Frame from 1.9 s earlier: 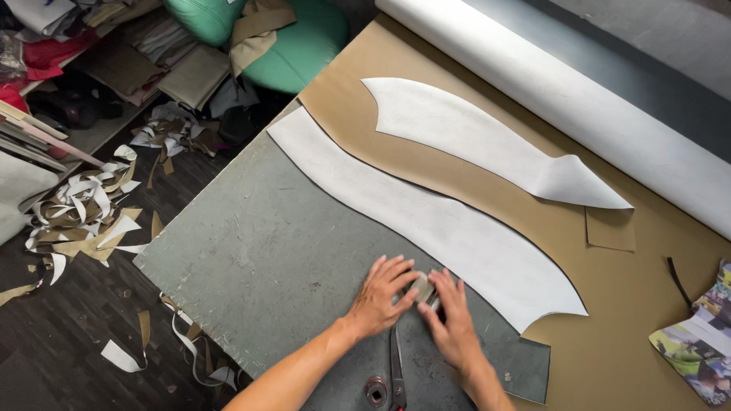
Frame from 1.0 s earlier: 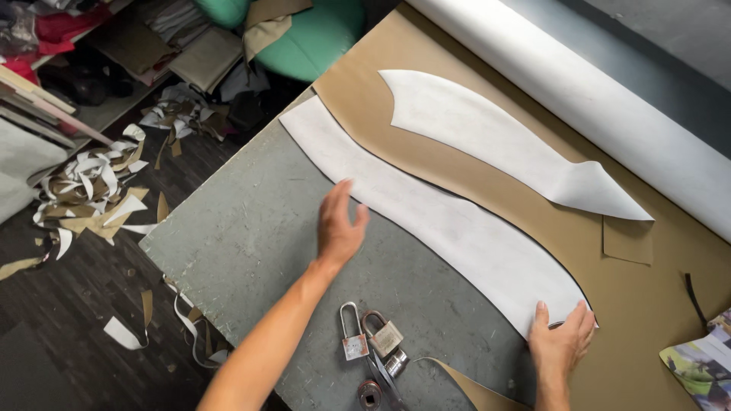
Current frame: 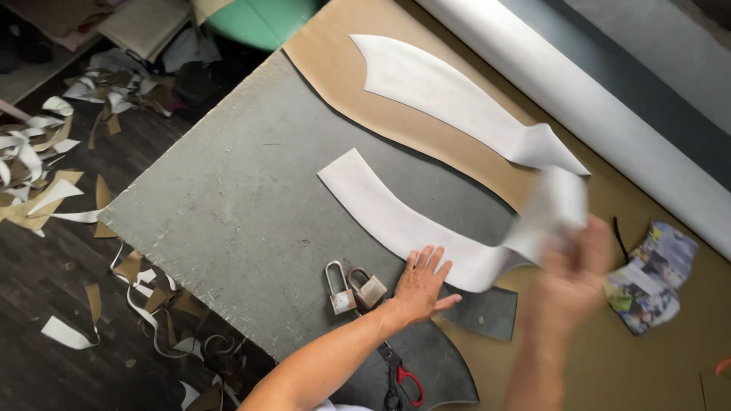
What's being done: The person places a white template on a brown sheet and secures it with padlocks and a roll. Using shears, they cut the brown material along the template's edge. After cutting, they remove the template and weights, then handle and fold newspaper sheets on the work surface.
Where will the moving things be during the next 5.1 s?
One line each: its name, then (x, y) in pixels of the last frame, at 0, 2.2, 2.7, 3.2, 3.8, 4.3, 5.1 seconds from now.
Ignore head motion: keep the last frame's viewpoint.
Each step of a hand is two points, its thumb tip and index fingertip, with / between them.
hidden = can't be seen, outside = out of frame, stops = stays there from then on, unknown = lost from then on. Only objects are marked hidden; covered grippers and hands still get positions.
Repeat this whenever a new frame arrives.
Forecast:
curved white-backed cut strip: (463, 260) outside outside outside hidden hidden hidden
right hand: (548, 246)/(578, 222) outside outside outside outside outside outside

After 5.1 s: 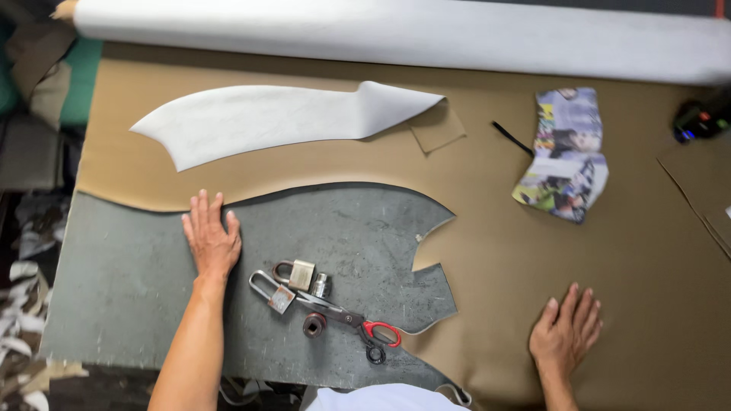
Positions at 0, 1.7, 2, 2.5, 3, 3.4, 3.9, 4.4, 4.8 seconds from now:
curved white template: (286, 114) (286, 114) (292, 141) (290, 172) (264, 181) (273, 189) (277, 183) (284, 181) (276, 187)
large brown sheet: (485, 194) (305, 124) stops
long white-backed roll: (400, 32) (337, 4) outside stops
left hand: (232, 216)/(218, 196) (241, 251)/(230, 229) (237, 248)/(227, 227) (233, 218)/(223, 194) (192, 230)/(186, 207) (185, 227)/(182, 207) (176, 228)/(163, 207) (179, 233)/(174, 214) (169, 244)/(161, 227)
right hand: (553, 303)/(578, 287) (439, 26)/(440, 15) (412, 131)/(411, 97) (486, 167)/(473, 152) (409, 203)/(421, 177) (400, 214)/(410, 190) (392, 211)/(400, 188) (388, 226)/(389, 204) (376, 218)/(374, 199)

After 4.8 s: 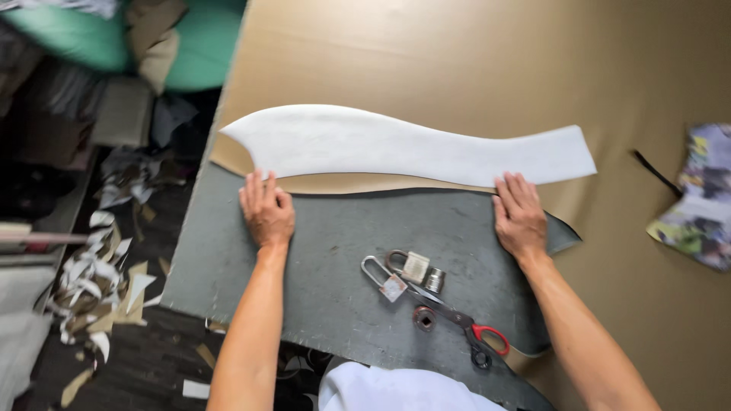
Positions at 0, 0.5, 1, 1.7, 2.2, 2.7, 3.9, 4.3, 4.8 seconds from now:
curved white template: (409, 151) (402, 145) (401, 146) (397, 147) (393, 149) stops
silver long-shackle padlock: (388, 282) (388, 282) (388, 282) (388, 282) (388, 282) (388, 282) (395, 289) (378, 274) (299, 137)
brass padlock with dark shackle: (411, 266) (411, 266) (411, 266) (411, 266) (411, 266) (411, 266) (411, 270) (413, 266) (424, 242)
left hand: (277, 190)/(271, 172) (268, 198)/(248, 172) (279, 193)/(274, 169) (279, 196)/(267, 172) (279, 199)/(262, 177) (309, 202)/(300, 177) (400, 306)/(393, 265) (386, 293)/(378, 254) (321, 155)/(299, 129)
right hand: (496, 199)/(498, 179) (497, 197)/(498, 175) (505, 193)/(510, 172) (507, 193)/(509, 178) (495, 198)/(495, 177) (488, 201)/(486, 180) (413, 283)/(412, 250) (408, 282)/(414, 244) (420, 260)/(425, 225)

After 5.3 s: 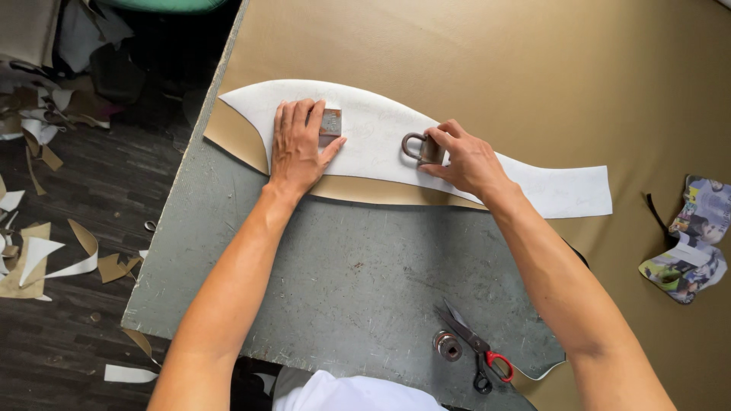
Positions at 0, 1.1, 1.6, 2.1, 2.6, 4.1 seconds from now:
silver long-shackle padlock: (326, 122) (307, 106) stops
brass padlock with dark shackle: (426, 148) (393, 137) stops
dark metal socket: (447, 345) (467, 226) (481, 159) (464, 166) stops
red and black handled shears: (477, 345) (472, 356) (462, 342) (436, 338) (473, 284) (527, 238)
left hand: (343, 142)/(322, 98) (484, 243)/(487, 222) (504, 192)/(517, 166) (552, 259)/(576, 237) (550, 200)/(563, 193) (514, 198)/(545, 190)
right hand: (426, 168)/(430, 133) (486, 359)/(488, 346) (470, 379)/(477, 352) (436, 364)/(440, 320) (456, 310)/(453, 289) (521, 240)/(503, 247)

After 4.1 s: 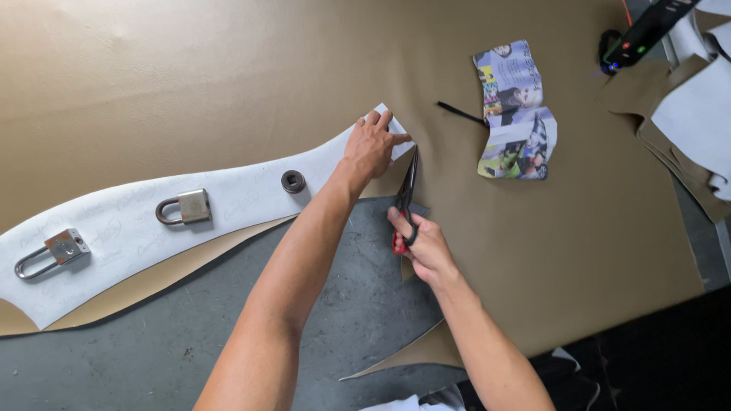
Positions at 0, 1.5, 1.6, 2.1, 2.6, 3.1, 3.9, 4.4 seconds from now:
red and black handled shears: (404, 205) (448, 173) (443, 168) (437, 157) (433, 146) (435, 143) (461, 125) (451, 125)
left hand: (390, 164)/(412, 139) (392, 168)/(396, 121) (393, 167)/(394, 124) (395, 168)/(395, 125) (402, 167)/(399, 126) (406, 165)/(401, 125) (416, 166)/(405, 150) (409, 164)/(397, 149)
right hand: (395, 213)/(394, 225) (453, 202)/(451, 201) (447, 198)/(447, 197) (441, 188)/(443, 185) (440, 175)/(442, 174) (443, 169)/(443, 170) (498, 123)/(473, 127) (488, 121)/(462, 123)

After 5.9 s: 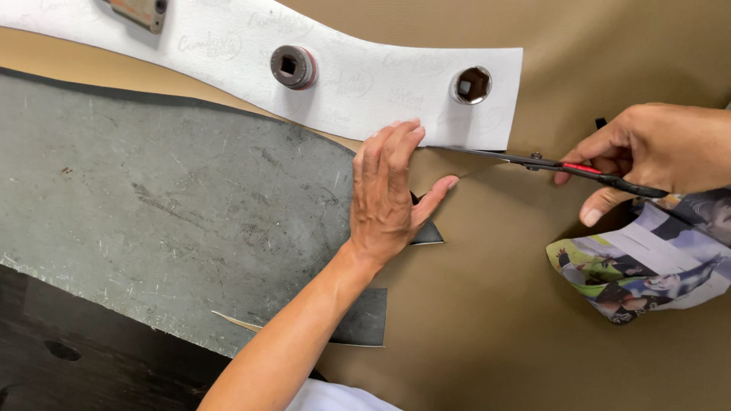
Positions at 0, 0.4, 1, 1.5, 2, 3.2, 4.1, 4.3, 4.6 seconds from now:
red and black handled shears: (546, 164) (532, 164) (513, 158) (497, 157) (470, 151) (398, 120) (354, 99) (345, 83) (339, 70)
left hand: (451, 180)/(417, 131) (449, 181)/(414, 130) (412, 181)/(367, 135) (393, 174)/(366, 149) (394, 174)/(378, 154) (396, 187)/(385, 154) (405, 191)/(396, 162) (405, 190)/(401, 159) (400, 191)/(402, 151)
right hand: (580, 220)/(565, 185) (566, 218)/(554, 185) (540, 215)/(536, 182) (513, 214)/(523, 183) (490, 209)/(506, 177) (418, 178)/(441, 156) (373, 158)/(400, 141) (364, 145)/(388, 126) (355, 132)/(383, 110)

